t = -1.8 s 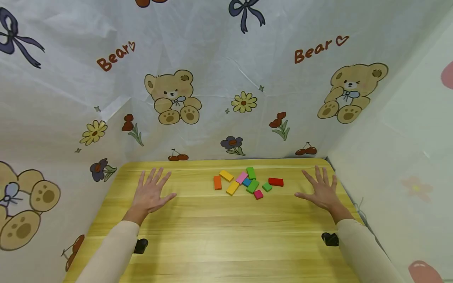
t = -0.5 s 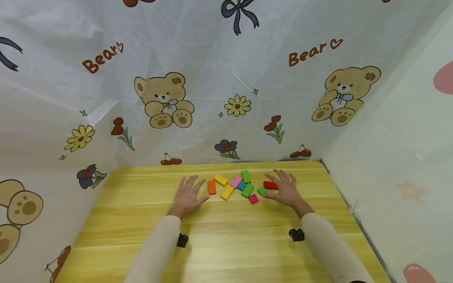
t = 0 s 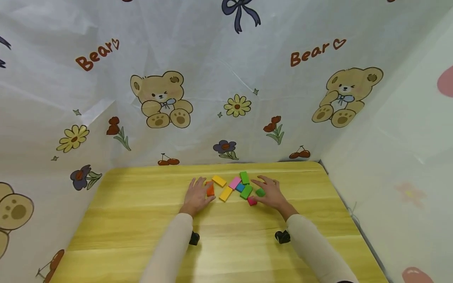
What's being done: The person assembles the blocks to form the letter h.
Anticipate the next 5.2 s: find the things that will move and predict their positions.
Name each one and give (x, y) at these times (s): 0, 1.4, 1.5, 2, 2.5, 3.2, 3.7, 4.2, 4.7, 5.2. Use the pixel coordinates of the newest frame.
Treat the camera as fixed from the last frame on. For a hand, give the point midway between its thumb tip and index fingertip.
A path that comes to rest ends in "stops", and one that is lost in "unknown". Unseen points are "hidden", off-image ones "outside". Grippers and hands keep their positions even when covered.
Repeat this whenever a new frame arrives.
orange rectangular block: (210, 189) (211, 189) (211, 189) (209, 190) (205, 195) (192, 229) (192, 239) (193, 242) stops
left hand: (217, 192) (217, 194) (217, 194) (216, 193) (212, 202) (199, 236) (200, 248) (202, 250) (202, 249) (199, 243)

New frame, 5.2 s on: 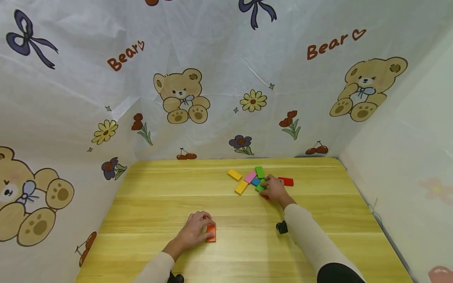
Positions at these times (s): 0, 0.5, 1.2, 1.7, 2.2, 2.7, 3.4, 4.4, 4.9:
green rectangular block: (260, 187) (260, 187) (260, 187) (261, 187) (244, 192) (223, 202) (212, 212) stops
right hand: (263, 189) (263, 189) (264, 189) (265, 189) (248, 196) (226, 206) (216, 216) stops

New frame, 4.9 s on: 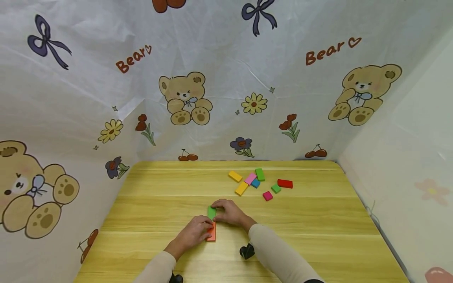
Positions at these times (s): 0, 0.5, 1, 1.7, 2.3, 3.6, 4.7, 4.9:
yellow rectangular block: (241, 189) (241, 189) (241, 189) (241, 190) (240, 191) (211, 198) stops
right hand: (214, 214) (231, 201) (244, 192) (243, 194) (242, 194) (215, 201) stops

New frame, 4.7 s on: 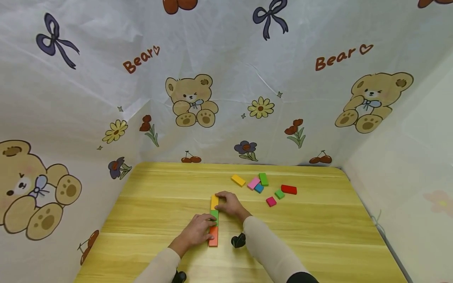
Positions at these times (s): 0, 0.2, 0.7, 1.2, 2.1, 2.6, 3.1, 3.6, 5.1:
yellow rectangular block: (239, 180) (239, 180) (239, 180) (239, 180) (237, 182) (237, 181) (227, 184) (217, 186) (215, 189)
right hand: (217, 202) (218, 202) (217, 202) (229, 191) (241, 182) (240, 182) (230, 186) (220, 188) (217, 189)

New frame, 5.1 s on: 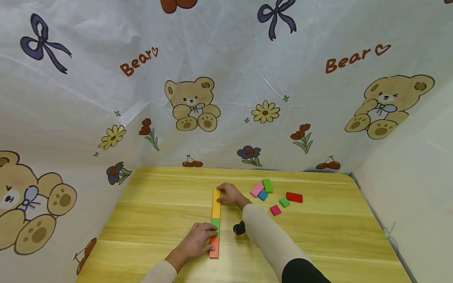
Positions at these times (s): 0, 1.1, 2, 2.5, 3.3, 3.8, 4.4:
pink rectangular block: (257, 189) (257, 191) (256, 191) (255, 193) (257, 220) (253, 237) (254, 244)
right hand: (219, 195) (256, 191) (258, 192) (257, 194) (257, 222) (255, 239) (255, 247)

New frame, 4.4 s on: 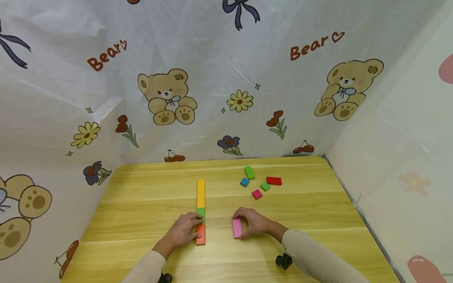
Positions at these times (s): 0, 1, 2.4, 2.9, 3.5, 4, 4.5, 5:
green rectangular block: (249, 172) (249, 172) (249, 173) (250, 172) (244, 179) (243, 191) (238, 203) (235, 209)
right hand: (238, 230) (246, 216) (253, 174) (252, 172) (247, 180) (245, 193) (240, 205) (237, 211)

